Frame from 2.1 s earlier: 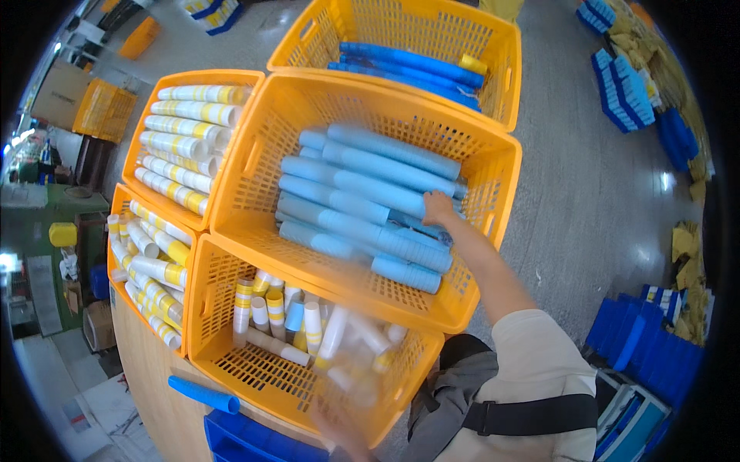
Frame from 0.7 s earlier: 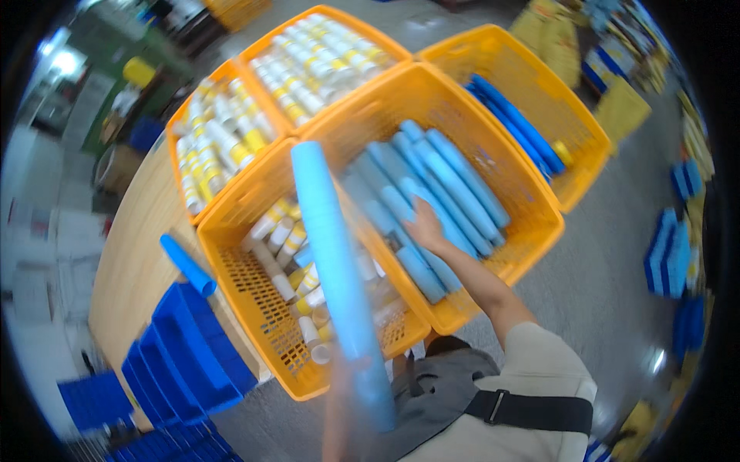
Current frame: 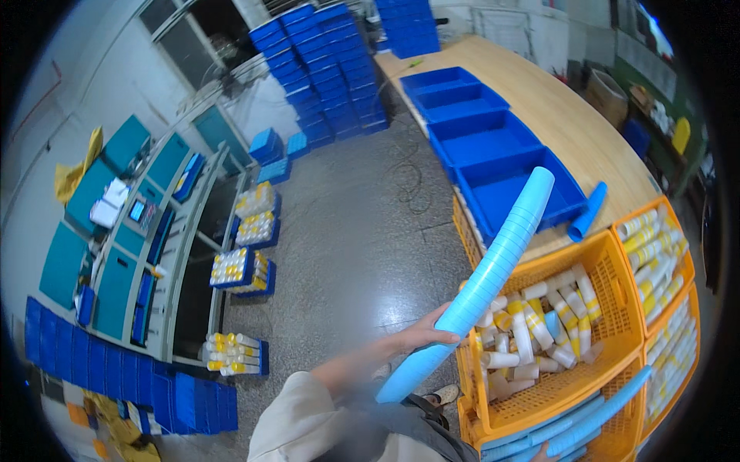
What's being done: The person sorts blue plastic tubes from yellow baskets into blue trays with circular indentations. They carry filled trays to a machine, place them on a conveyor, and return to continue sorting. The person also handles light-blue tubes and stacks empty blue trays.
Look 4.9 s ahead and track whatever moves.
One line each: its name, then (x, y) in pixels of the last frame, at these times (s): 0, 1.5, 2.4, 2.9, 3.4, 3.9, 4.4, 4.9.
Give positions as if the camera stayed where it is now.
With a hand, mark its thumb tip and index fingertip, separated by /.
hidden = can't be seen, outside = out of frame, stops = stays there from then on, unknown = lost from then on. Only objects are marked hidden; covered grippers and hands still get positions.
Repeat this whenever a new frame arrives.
long stack of light-blue cups: (480, 289) (351, 158) (447, 97) stops
long stack of light-blue cups: (601, 416) (374, 152) (435, 111) (438, 112) (491, 142) (482, 148) (468, 151) (464, 162)
left hand: (461, 339)/(463, 305) (349, 169)/(349, 168) (443, 78)/(448, 76) (473, 86)/(475, 106) (523, 121)/(524, 141) (536, 137)/(532, 162) (539, 133)/(534, 157) (531, 144)/(525, 166)
right hand: (549, 443)/(571, 448) (359, 179)/(386, 157) (400, 113)/(431, 108) (483, 98)/(495, 111) (547, 146)/(543, 145) (566, 169)/(555, 164) (559, 154)/(552, 156) (554, 163)/(547, 169)

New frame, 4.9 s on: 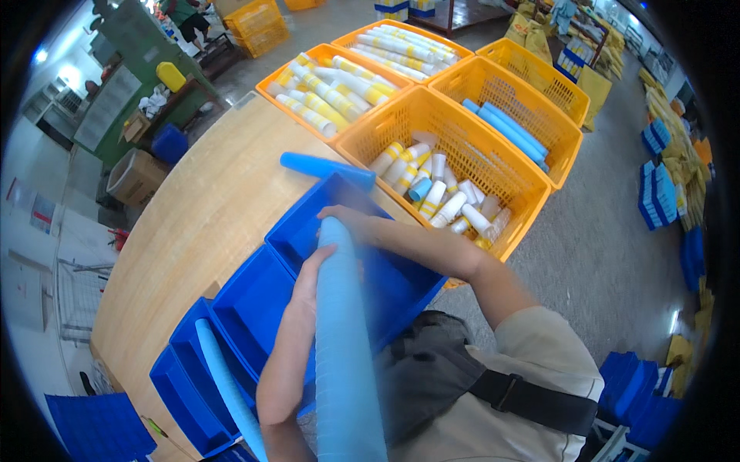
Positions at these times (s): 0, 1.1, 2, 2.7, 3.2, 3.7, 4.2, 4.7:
long stack of light-blue cups: (343, 344) (333, 342) (333, 345) (348, 334) (349, 347) (297, 375) (280, 381) (304, 368)
light-blue cup: hidden (354, 197) (419, 221) hidden hidden (661, 122) hidden hidden
left hand: (329, 242)/(347, 251) (325, 241)/(355, 254) (322, 259)/(347, 262) (327, 223)/(355, 219) (327, 241)/(347, 248) (245, 298)/(268, 291) (234, 324)/(247, 313) (251, 295)/(272, 287)
right hand: (318, 212)/(320, 223) (346, 186)/(352, 189) (411, 223)/(424, 203) (351, 185)/(335, 203) (323, 209)/(320, 225) (577, 92)/(606, 106) (100, 185)/(77, 140) (233, 161)/(226, 141)

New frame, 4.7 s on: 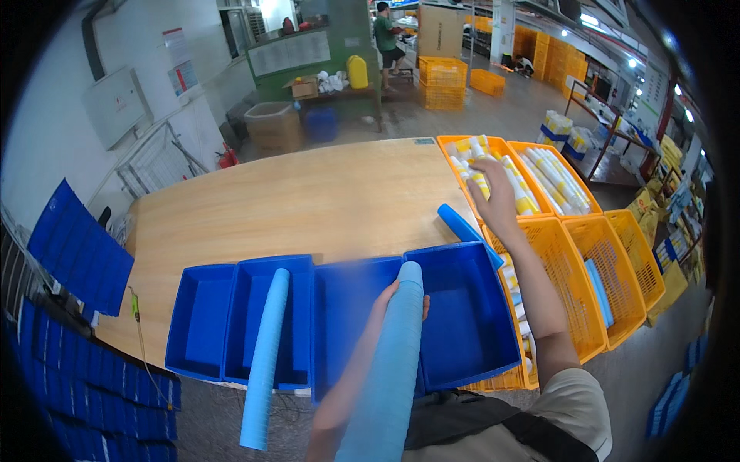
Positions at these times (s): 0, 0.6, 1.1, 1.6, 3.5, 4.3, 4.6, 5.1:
long stack of light-blue cups: (390, 364) (414, 374) (411, 354) (403, 366) (402, 340) (417, 355) (419, 357) (414, 363)
light-blue cup: hidden (467, 275) (505, 251) (505, 251) (487, 256) (477, 253) stops
light-blue cup: hidden hidden (463, 269) (469, 253) stops
left hand: (398, 280)/(416, 287) (442, 294)/(456, 303) (429, 281)/(442, 293) (418, 293)/(430, 304) (406, 259)/(430, 262) (432, 298)/(451, 309) (448, 295)/(463, 306) (430, 299)/(447, 310)
right hand: (468, 184)/(474, 168) (468, 263)/(453, 267) (459, 267)/(439, 275) (442, 280)/(424, 289) (465, 280)/(470, 266) (456, 289)/(454, 285) (464, 286)/(443, 297) (473, 280)/(452, 286)

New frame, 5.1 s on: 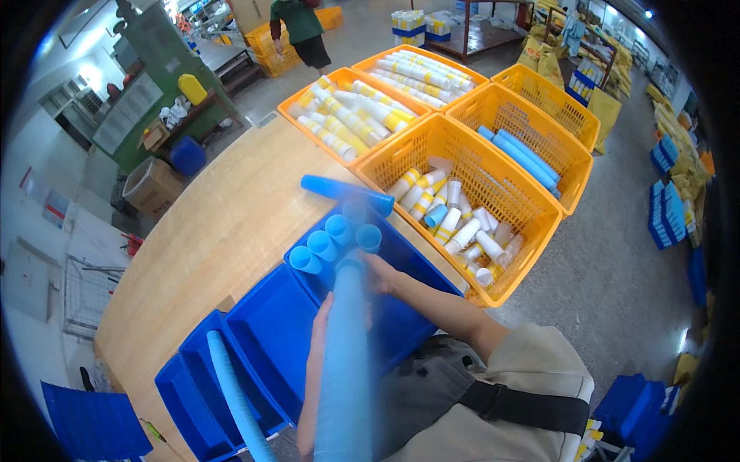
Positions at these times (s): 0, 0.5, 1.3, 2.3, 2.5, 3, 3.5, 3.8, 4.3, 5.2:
long stack of light-blue cups: (347, 364) (341, 371) (347, 366) (357, 367) (366, 369) (358, 370) (360, 370) (361, 374) (352, 364) (358, 392)
light-blue cup: (350, 263) (347, 245) stops
light-blue cup: hidden hidden hidden hidden (367, 283) (387, 245) stops
light-blue cup: hidden hidden hidden hidden hidden hidden hidden (360, 290) (366, 269) (367, 260)
left hand: (322, 297)/(350, 293) (320, 311)/(351, 307) (323, 317)/(359, 312) (337, 311)/(368, 315) (348, 310)/(377, 313) (335, 309)/(364, 309) (341, 303)/(369, 305) (340, 308)/(368, 310) (339, 313)/(364, 313) (352, 340)/(376, 341)
right hand: (359, 247)/(344, 264) (343, 268)/(335, 291) (347, 275)/(336, 295) (368, 287)/(358, 305) (373, 274)/(363, 290) (394, 242)/(386, 256) (360, 284)/(357, 300) (359, 283)/(354, 298) (367, 263)/(351, 280) (379, 290)/(370, 303)

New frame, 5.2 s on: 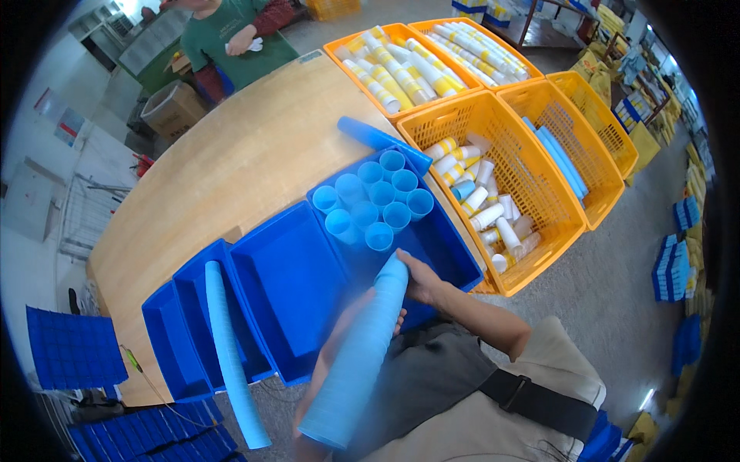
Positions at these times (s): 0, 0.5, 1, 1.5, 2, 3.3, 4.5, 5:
long stack of light-blue cups: (358, 352) (353, 341) (361, 335) (356, 338) (352, 338) (360, 342) (344, 362) (351, 338)
light-blue cup: hidden hidden hidden hidden (384, 270) hidden (389, 255) (389, 255)
light-blue cup: hidden hidden hidden hidden hidden hidden (414, 270) (383, 299)
left hand: (370, 296)/(392, 302) (356, 281)/(388, 287) (376, 283)/(398, 287) (366, 292)/(386, 302) (354, 316)/(369, 322) (352, 331)/(365, 332) (339, 346)/(359, 348) (346, 330)/(353, 318)
right hand: (400, 249)/(387, 261) (398, 253)/(376, 269) (410, 254)/(389, 271) (415, 244)/(391, 260) (390, 257)/(375, 269) (386, 291)/(378, 296) (434, 262)/(415, 260) (398, 331)/(393, 294)

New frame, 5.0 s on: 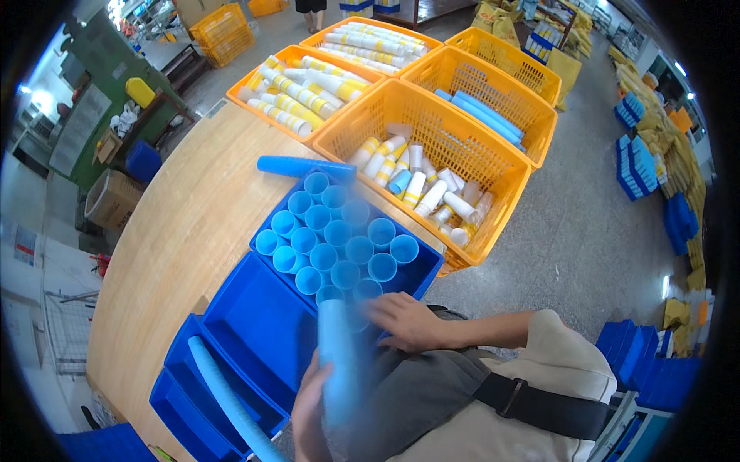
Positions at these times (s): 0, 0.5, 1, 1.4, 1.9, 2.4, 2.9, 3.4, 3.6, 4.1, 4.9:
long stack of light-blue cups: (339, 364) (378, 354) (382, 356) (368, 367) (373, 362) (369, 378) (351, 380) (343, 388) (355, 393) (313, 391) (378, 334)
light-blue cup: hidden hidden hidden (446, 243) (419, 260) stops
left hand: (329, 359)/(334, 345) (381, 359)/(373, 331) (386, 359)/(393, 340) (382, 377)/(370, 349) (387, 371)/(382, 338) (376, 390)/(374, 354) (350, 382)/(353, 361) (338, 397)/(350, 370) (359, 400)/(346, 361) (309, 395)/(310, 374) (358, 324)/(351, 322)
right hand: (380, 341)/(359, 309) (402, 332)/(379, 322) (399, 337)/(382, 328) (438, 256)/(439, 229) (398, 342)/(375, 331) (390, 358)/(371, 354) (403, 316)/(388, 276) (395, 320)/(369, 291) (373, 377)/(343, 376) (364, 349)/(342, 316) (403, 207)/(400, 200)

